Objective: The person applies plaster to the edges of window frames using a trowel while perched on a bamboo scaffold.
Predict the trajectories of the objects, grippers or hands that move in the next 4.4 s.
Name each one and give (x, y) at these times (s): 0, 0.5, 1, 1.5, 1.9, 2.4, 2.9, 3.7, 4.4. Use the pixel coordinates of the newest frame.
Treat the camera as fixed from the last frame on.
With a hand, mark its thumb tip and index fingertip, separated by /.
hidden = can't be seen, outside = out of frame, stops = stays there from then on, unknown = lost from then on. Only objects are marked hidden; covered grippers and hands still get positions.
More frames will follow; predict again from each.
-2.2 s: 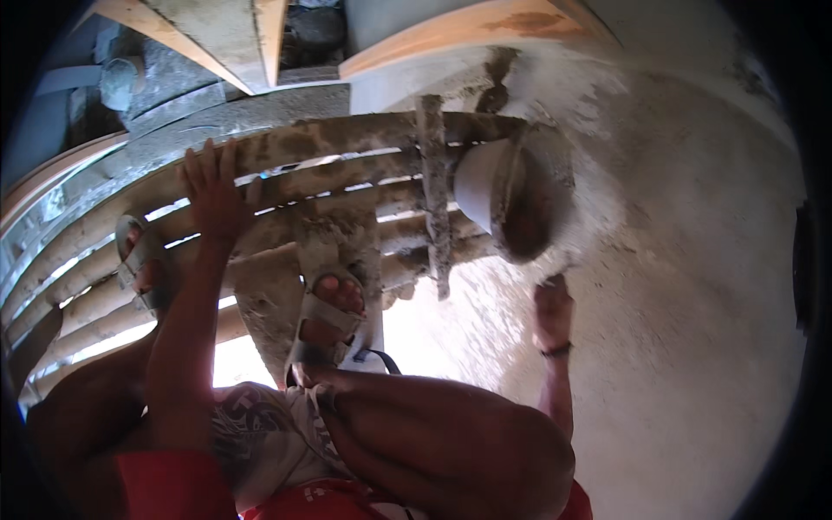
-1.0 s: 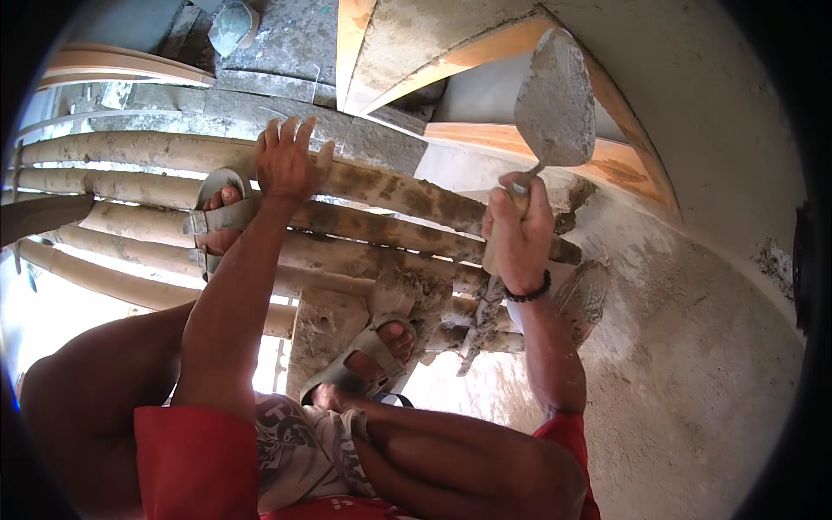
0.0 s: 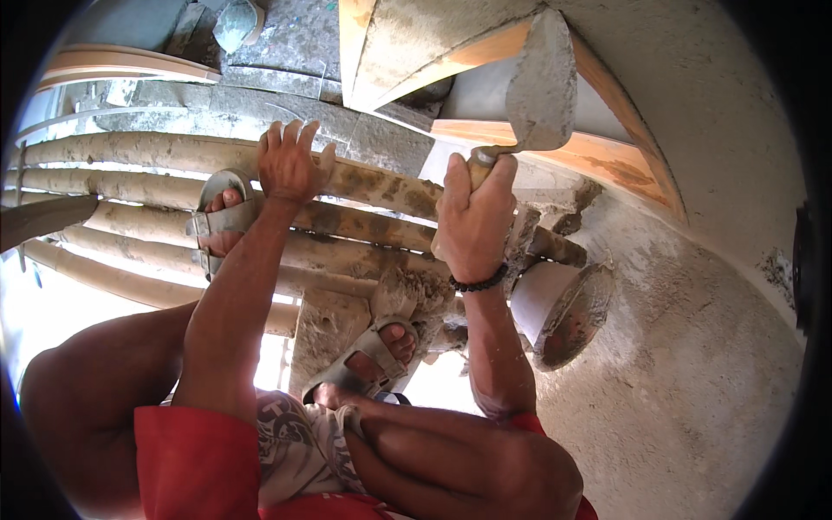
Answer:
pointed metal trowel with wooden handle: (526, 130) (488, 153) (514, 150) (537, 162) (590, 207) (574, 203) (589, 206) (644, 274) (674, 160)
right hand: (451, 156)/(472, 165) (457, 200)/(453, 202) (522, 206)/(492, 190) (565, 206)/(522, 191) (610, 239)/(575, 221) (591, 247)/(558, 230) (597, 249)/(568, 237) (648, 298)/(629, 282) (639, 203)/(653, 193)

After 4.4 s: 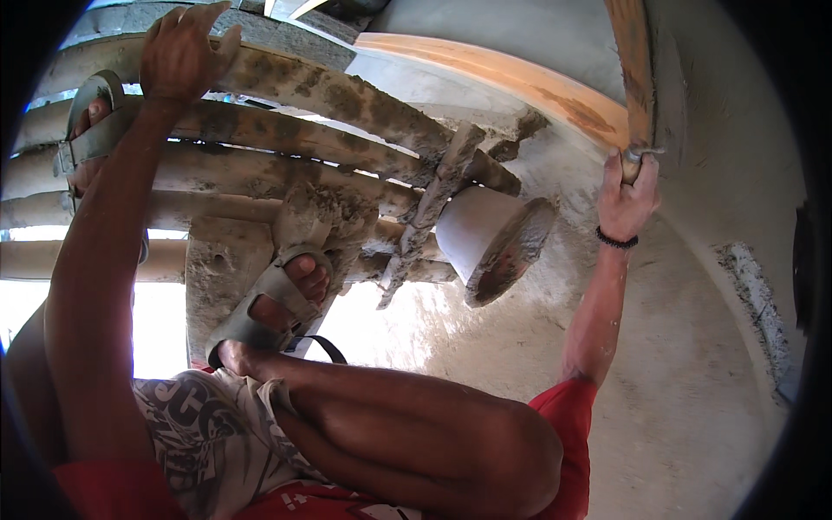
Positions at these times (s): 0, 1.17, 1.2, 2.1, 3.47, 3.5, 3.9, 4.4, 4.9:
pointed metal trowel with wooden handle: (664, 123) (640, 207) (640, 201) (608, 188) (587, 236) (585, 235) (611, 234) (618, 230) (620, 220)
left hand: (228, 26)/outside (230, 27)/(226, 1) (229, 27)/(225, 1) (225, 31)/(222, 7) (206, 23)/(191, 19) stops
right hand: (615, 150)/(630, 145) (622, 202)/(631, 193) (624, 199)/(632, 189) (586, 208)/(598, 199) (589, 244)/(572, 231) (591, 245)/(574, 231) (613, 238)/(603, 233) (624, 235)/(615, 227) (632, 227)/(614, 204)

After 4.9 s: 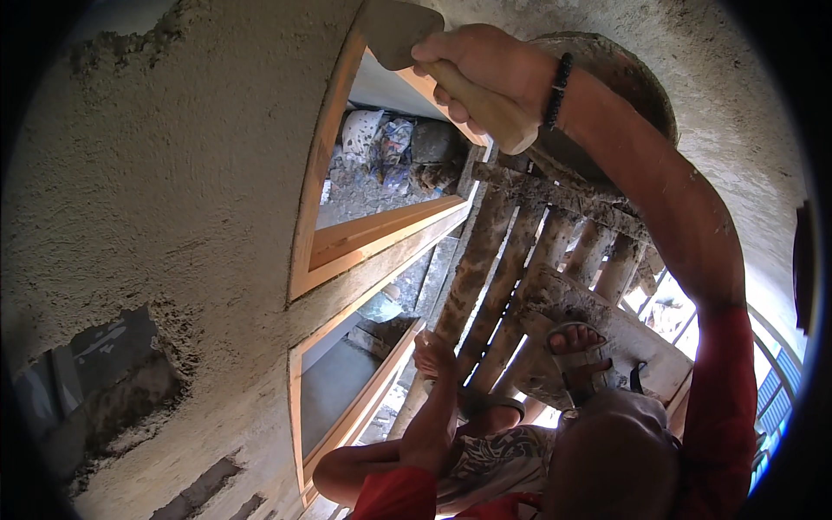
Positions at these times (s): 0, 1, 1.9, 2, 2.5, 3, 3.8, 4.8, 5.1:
pointed metal trowel with wooden handle: (426, 58) (392, 179) (478, 167) (448, 146) (411, 123) (406, 129) (421, 150) (395, 117) (402, 109)
right hand: (413, 49)/(420, 79) (378, 207)/(395, 221) (486, 225)/(490, 222) (453, 174)/(449, 184) (416, 136)/(411, 152) (410, 142)/(404, 158) (425, 189)/(433, 198) (406, 157)/(414, 156) (413, 151)/(420, 152)

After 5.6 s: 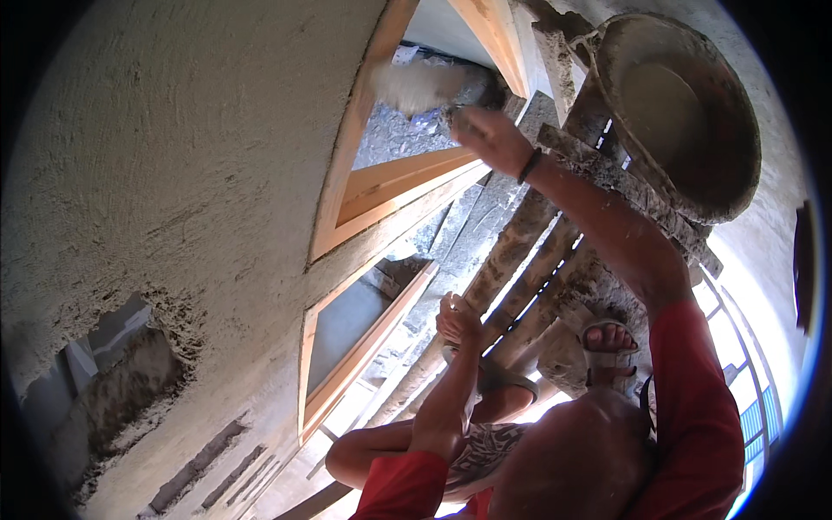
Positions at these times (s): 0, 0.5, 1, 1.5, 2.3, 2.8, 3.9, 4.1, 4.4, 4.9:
pointed metal trowel with wooden handle: (432, 96) (418, 127) (405, 156) (411, 140) (410, 147) (393, 208) (416, 230) (432, 237) (478, 105) (452, 62)
right hand: (452, 134)/(460, 131) (443, 170)/(451, 164) (436, 181)/(444, 171) (432, 182)/(440, 175) (425, 195)/(437, 189) (415, 225)/(425, 219) (446, 245)/(454, 231) (476, 268)/(484, 252) (485, 165)/(494, 155) (478, 99)/(486, 85)

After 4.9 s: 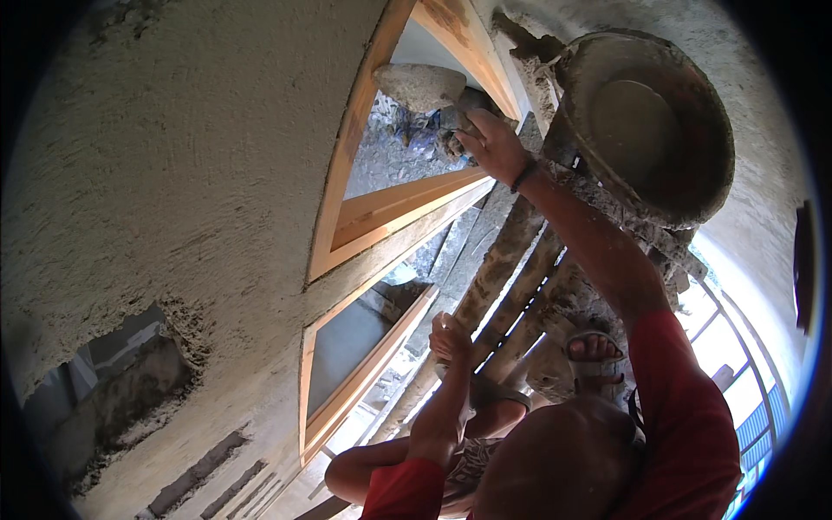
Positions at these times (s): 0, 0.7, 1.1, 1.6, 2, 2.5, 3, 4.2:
pointed metal trowel with wooden handle: (433, 96) (437, 71) (419, 123) (455, 124) (432, 77) (426, 69) (450, 54) outside
right hand: (457, 130)/(465, 116) (449, 121)/(456, 114) (438, 163)/(445, 159) (465, 151)/(457, 160) (442, 94)/(437, 112) (439, 90)/(439, 107) (465, 74)/(466, 91) (573, 14)/outside

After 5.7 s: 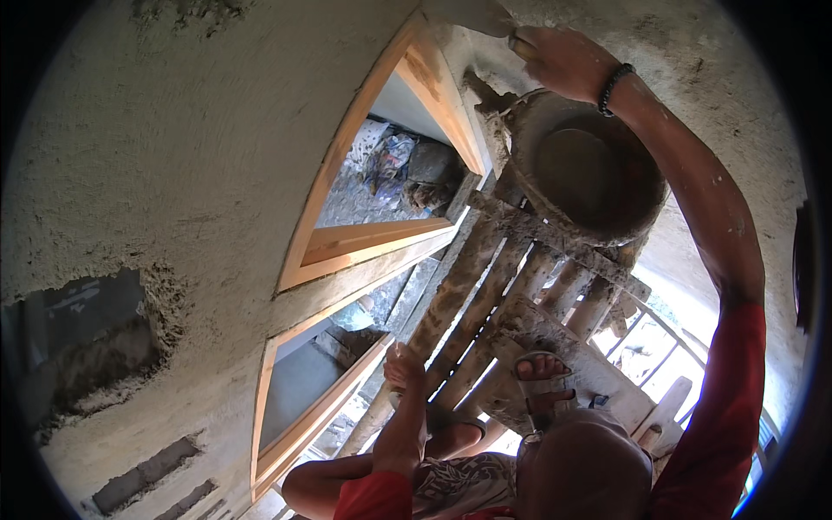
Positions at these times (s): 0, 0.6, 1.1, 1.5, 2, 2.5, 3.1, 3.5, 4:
pointed metal trowel with wooden handle: (484, 21) (495, 51) (490, 23) (499, 58) (495, 26) (489, 63) (511, 53) (479, 58) (515, 41)
right hand: (536, 62)/(528, 48) (533, 79)/(532, 71) (540, 50)/(540, 50) (538, 86)/(536, 81) (538, 57)/(533, 48) (525, 81)/(529, 79) (543, 78)/(539, 75) (514, 74)/(506, 66) (547, 90)/(540, 79)

